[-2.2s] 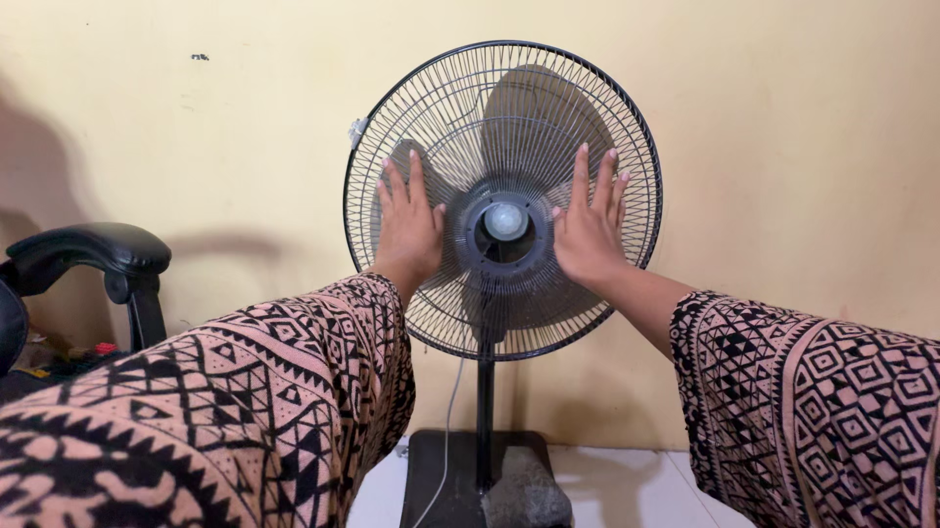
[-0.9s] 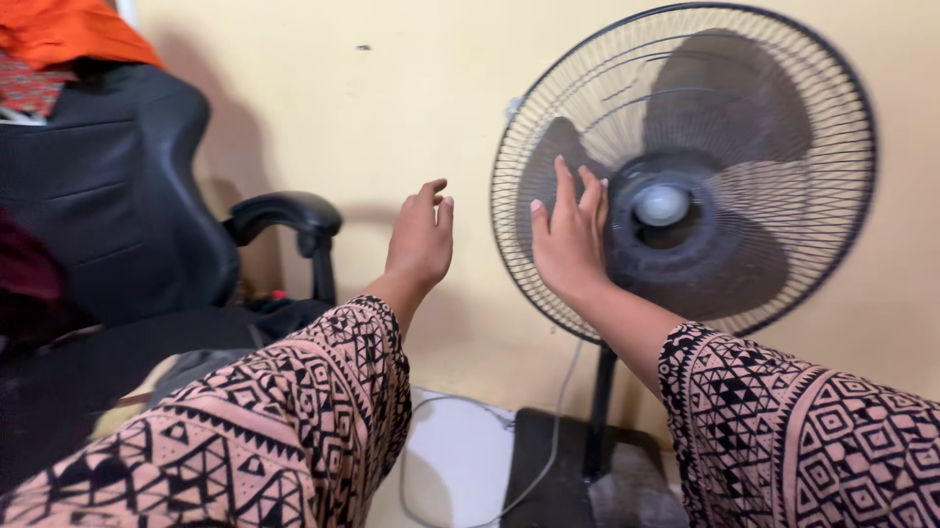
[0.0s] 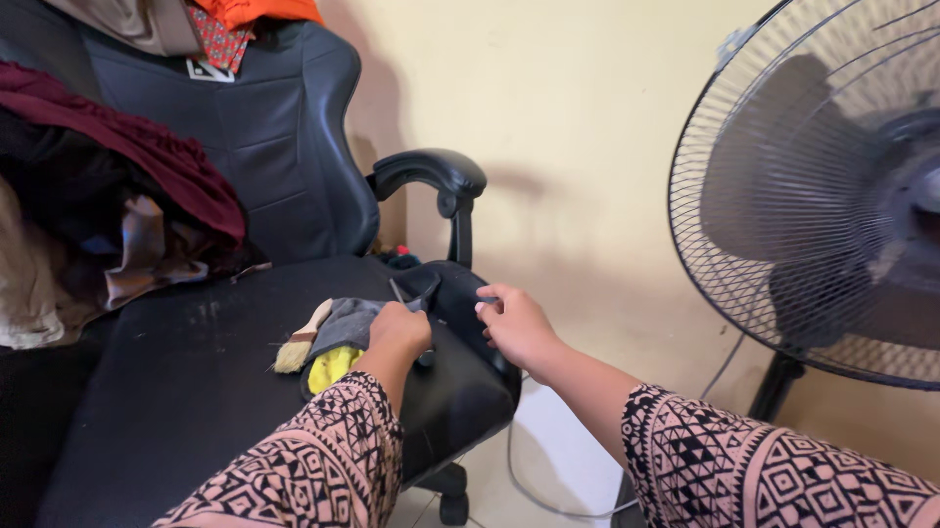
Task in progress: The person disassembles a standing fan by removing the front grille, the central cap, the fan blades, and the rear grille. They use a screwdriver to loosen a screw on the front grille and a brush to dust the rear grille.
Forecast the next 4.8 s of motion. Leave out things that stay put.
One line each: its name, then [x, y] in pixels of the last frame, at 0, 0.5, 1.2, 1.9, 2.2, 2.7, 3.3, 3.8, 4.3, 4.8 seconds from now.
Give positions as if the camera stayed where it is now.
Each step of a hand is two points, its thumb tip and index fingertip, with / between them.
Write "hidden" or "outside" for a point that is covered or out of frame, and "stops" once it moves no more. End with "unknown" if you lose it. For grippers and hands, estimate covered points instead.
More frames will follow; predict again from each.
green-handled screwdriver: [411, 320] [420, 316] [443, 313] [596, 233] [625, 204] [619, 212] [614, 217] [613, 215] [604, 211] [606, 199]
left hand: [420, 312]/[404, 321] [433, 323]/[409, 346] [451, 313]/[445, 327] [598, 253]/[589, 252] [624, 225]/[617, 219] [613, 232]/[608, 224] [609, 241]/[601, 234] [603, 235]/[598, 229] [599, 229]/[592, 222] [599, 219]/[595, 213]
right hand: [479, 307]/[477, 297] [429, 341]/[435, 325] [469, 351]/[466, 336] [595, 298]/[590, 288] [617, 262]/[609, 255] [618, 254]/[610, 259] [618, 260]/[610, 264] [613, 245]/[605, 251] [608, 232]/[606, 238] [705, 104]/[699, 100]

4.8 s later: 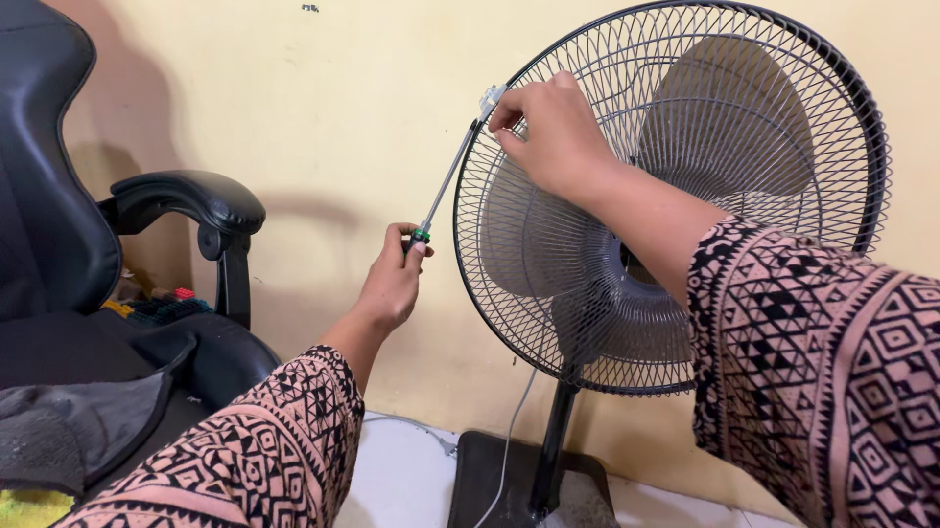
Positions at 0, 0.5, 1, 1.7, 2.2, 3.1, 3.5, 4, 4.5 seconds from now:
green-handled screwdriver: [427, 221] [432, 218] [427, 223] [430, 219] [441, 202] [424, 205] [431, 206] [441, 206] [446, 208]
left hand: [421, 244]/[419, 237] [423, 241]/[421, 231] [420, 244]/[417, 234] [423, 242]/[420, 231] [432, 224]/[432, 212] [416, 227]/[413, 215] [427, 231]/[419, 211] [434, 236]/[429, 219] [440, 234]/[436, 220]
right hand: [503, 132]/[498, 128] [502, 97]/[494, 87] [504, 100]/[503, 83] [510, 103]/[505, 92] [511, 102]/[507, 90] [510, 105]/[504, 94] [508, 105]/[503, 92] [454, 215]/[460, 230] [417, 274]/[421, 265]

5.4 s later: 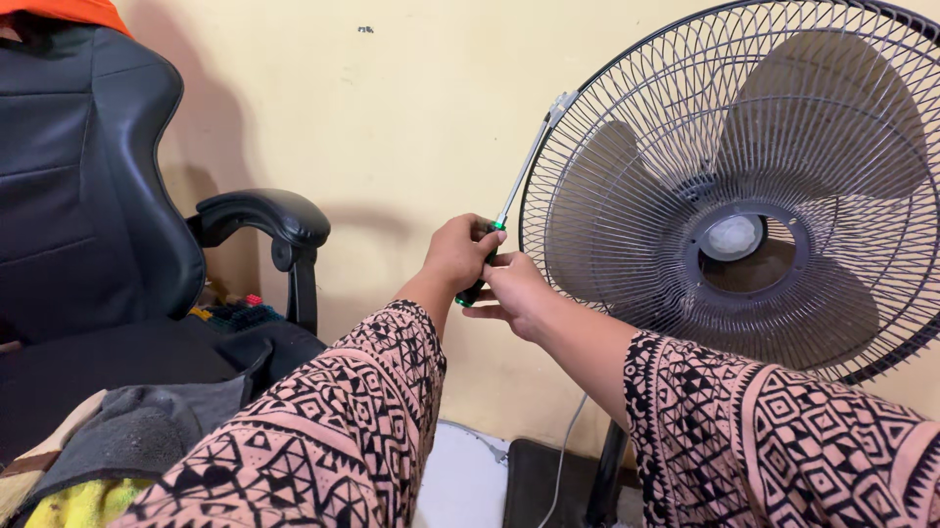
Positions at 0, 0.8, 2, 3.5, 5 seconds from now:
green-handled screwdriver: [504, 213] [508, 212] [508, 219] [490, 227] [237, 383]
left hand: [501, 234]/[490, 232] [506, 229]/[492, 231] [502, 240]/[493, 235] [497, 238]/[489, 239] [269, 389]/[267, 376]
right hand: [477, 266]/[475, 268] [476, 267]/[481, 265] [484, 271]/[483, 267] [481, 260]/[463, 259] [267, 410]/[279, 402]

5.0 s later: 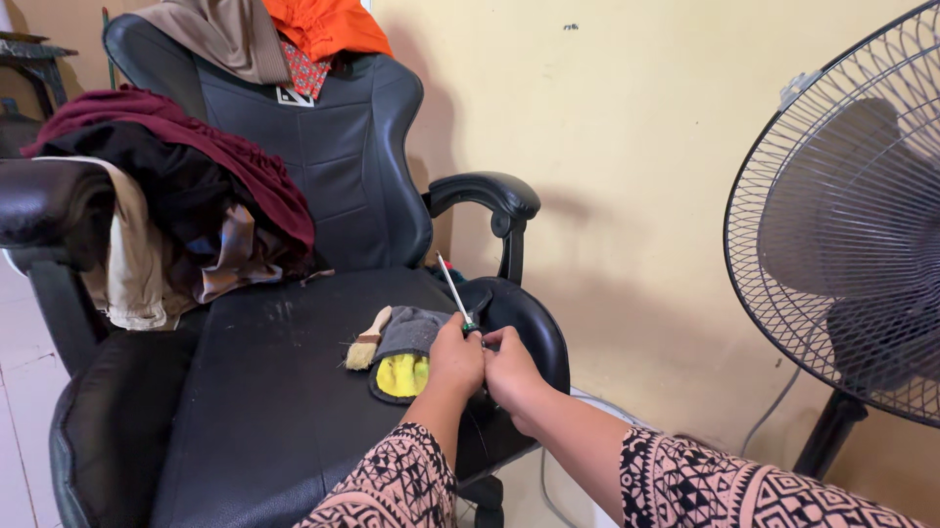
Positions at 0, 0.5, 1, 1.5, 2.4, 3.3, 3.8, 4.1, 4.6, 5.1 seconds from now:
green-handled screwdriver: [468, 320] [475, 339] [473, 347] [466, 351] [451, 357] hidden hidden hidden hidden hidden
front wire fan grille: [889, 242] [889, 242] [889, 242] [889, 242] [889, 242] [889, 242] outside outside outside outside
left hand: [476, 334]/[472, 325] [484, 349]/[476, 342] [479, 352]/[469, 340] [500, 330]/[495, 318] [747, 214]/[723, 204] [776, 140]/[727, 132] [695, 158]/[682, 165] [683, 167]/[678, 176] [681, 161]/[692, 178] [668, 176]/[680, 183]
right hand: [481, 346]/[484, 345] [490, 360]/[499, 352] [490, 364]/[492, 358] [519, 351]/[511, 340] [822, 234]/[837, 218] outside/[928, 257] [878, 223]/[860, 245] [897, 209]/[859, 226] [878, 197]/[854, 231] [886, 231]/[868, 258]

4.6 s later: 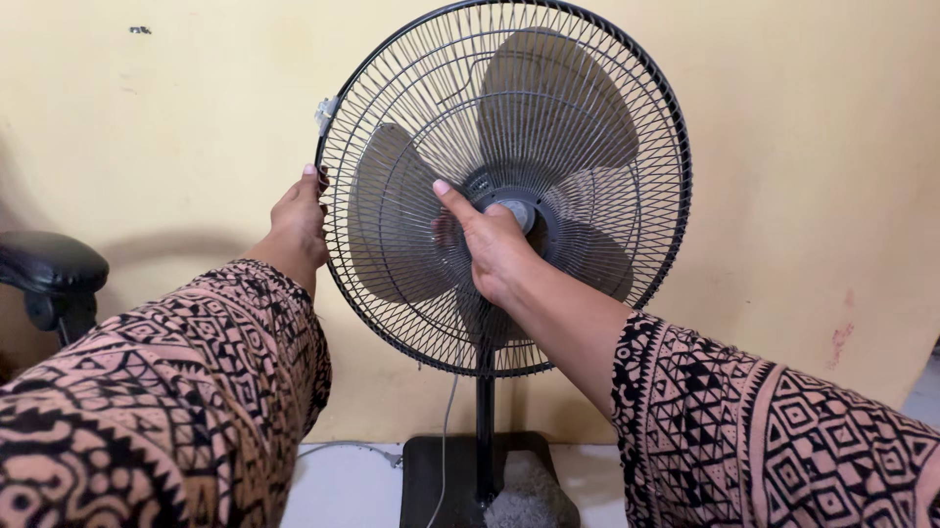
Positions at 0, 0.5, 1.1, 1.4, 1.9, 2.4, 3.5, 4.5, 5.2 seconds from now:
front wire fan grille: [504, 223] [519, 247] [506, 270] [498, 288] [488, 301] [490, 326] [428, 414] outside outside
left hand: [309, 167]/[331, 182] [300, 185]/[319, 190] [284, 205]/[315, 242] [273, 191]/[290, 240] [253, 192]/[261, 235] [247, 179]/[251, 225] [142, 303]/[215, 310] outside unknown
right hand: [442, 185]/[456, 212] [454, 215]/[457, 239] [440, 244]/[441, 269] [439, 254]/[437, 289] [524, 322]/[496, 324] [639, 324]/[596, 357] [657, 294]/[577, 302] [492, 264]/[447, 282] [250, 279]/[198, 297]

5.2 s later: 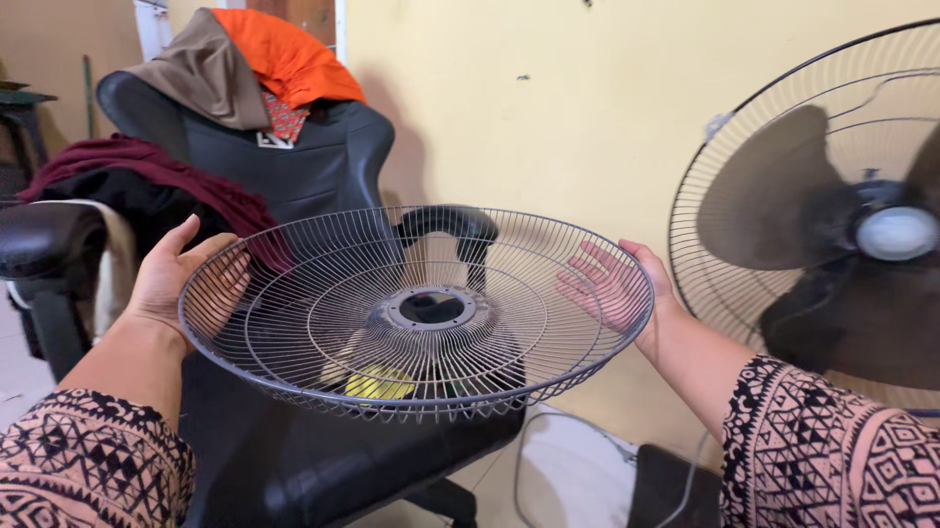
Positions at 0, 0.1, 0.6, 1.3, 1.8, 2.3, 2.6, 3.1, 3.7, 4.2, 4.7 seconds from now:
front wire fan grille: [427, 309] [413, 311] [378, 328] [339, 336] [344, 317] [348, 291] [341, 281] [337, 281] [340, 302] [335, 301] [348, 306]
left hand: [190, 220]/[243, 233] [175, 224]/[230, 237] [138, 251]/[201, 264] [135, 290]/[152, 286] [106, 282]/[143, 278] [184, 293]/[178, 276] [181, 278]/[167, 258] [186, 284]/[180, 256] [193, 319]/[177, 288] [160, 285]/[156, 294] [197, 245]/[175, 260]
right hand: [620, 244]/[585, 248] [601, 245]/[566, 248] [547, 264]/[521, 262] [502, 266]/[479, 264] [495, 247]/[477, 252] [493, 253]/[467, 252] [492, 255]/[468, 253] [479, 260]/[459, 257] [477, 278]/[460, 274] [487, 275]/[479, 288] [527, 249]/[522, 260]

